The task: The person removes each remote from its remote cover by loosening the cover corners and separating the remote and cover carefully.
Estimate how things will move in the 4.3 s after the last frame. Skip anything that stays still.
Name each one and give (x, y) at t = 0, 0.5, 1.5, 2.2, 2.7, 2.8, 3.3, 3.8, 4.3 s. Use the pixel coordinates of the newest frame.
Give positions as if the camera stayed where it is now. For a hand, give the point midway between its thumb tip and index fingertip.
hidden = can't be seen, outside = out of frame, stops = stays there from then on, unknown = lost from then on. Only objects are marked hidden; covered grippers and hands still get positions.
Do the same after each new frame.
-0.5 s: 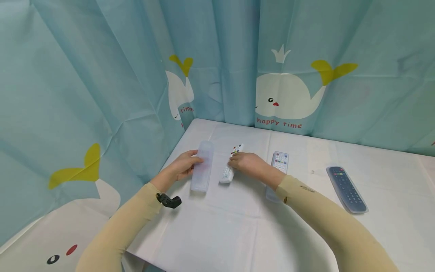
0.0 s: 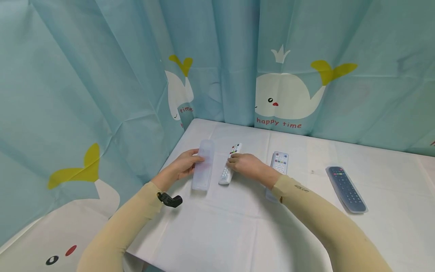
translucent silicone remote cover: (203, 165) (203, 164) (211, 160) stops
left hand: (203, 154) (204, 153) (211, 148) (208, 149) (206, 143) (207, 140) (228, 138) (254, 153) (267, 163)
right hand: (231, 166) (233, 166) (260, 166) (276, 172) (283, 170) (284, 169) (289, 165) (291, 163) (292, 167)

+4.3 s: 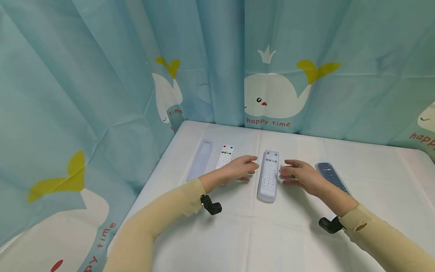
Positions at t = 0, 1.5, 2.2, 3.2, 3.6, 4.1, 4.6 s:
white remote control: (268, 176) (270, 175) (272, 166) (276, 155) (276, 156) (276, 159) (275, 164)
translucent silicone remote cover: (268, 178) (270, 176) (272, 168) (276, 157) (276, 158) (276, 161) (276, 166)
left hand: (258, 162) (265, 171) (266, 163) (268, 153) (269, 154) (267, 157) (261, 162)
right hand: (282, 165) (276, 172) (276, 163) (280, 154) (279, 155) (277, 160) (276, 166)

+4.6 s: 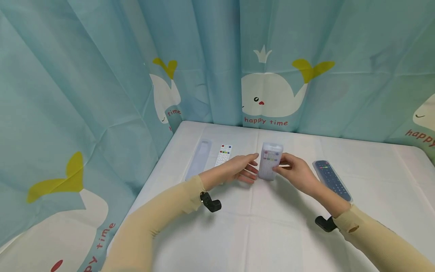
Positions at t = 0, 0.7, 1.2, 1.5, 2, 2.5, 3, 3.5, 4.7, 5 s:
white remote control: (270, 161) (265, 171) (265, 176) (266, 178) (267, 172) (270, 162) stops
translucent silicone remote cover: (270, 162) (265, 171) (265, 177) (266, 178) (267, 173) (270, 163) stops
left hand: (258, 161) (265, 168) (260, 167) (262, 172) (264, 168) (266, 159) (267, 155) (271, 152) stops
right hand: (274, 164) (271, 171) (276, 166) (272, 172) (273, 167) (277, 159) (278, 156) (279, 156) (285, 140) (284, 141)

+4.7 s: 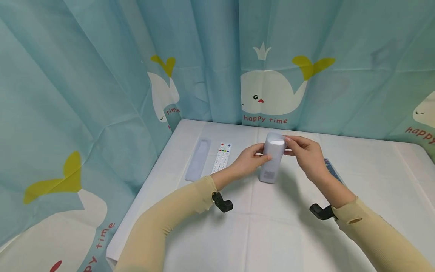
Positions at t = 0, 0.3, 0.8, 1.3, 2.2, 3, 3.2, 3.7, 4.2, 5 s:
left hand: (271, 151) (271, 152) (271, 153) (272, 153) (271, 149) (267, 136) (267, 137) (265, 147) (263, 158) (263, 148)
right hand: (285, 138) (284, 139) (281, 142) (279, 145) (277, 145) (278, 146) (278, 147) (278, 146) (278, 145) (280, 137)

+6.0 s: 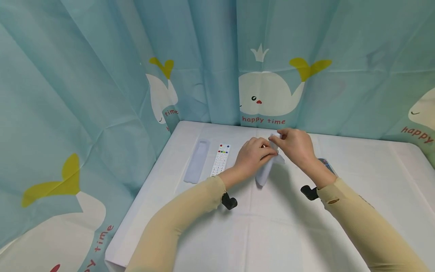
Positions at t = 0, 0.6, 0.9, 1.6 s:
left hand: (276, 155) (272, 166) (268, 161) (260, 155)

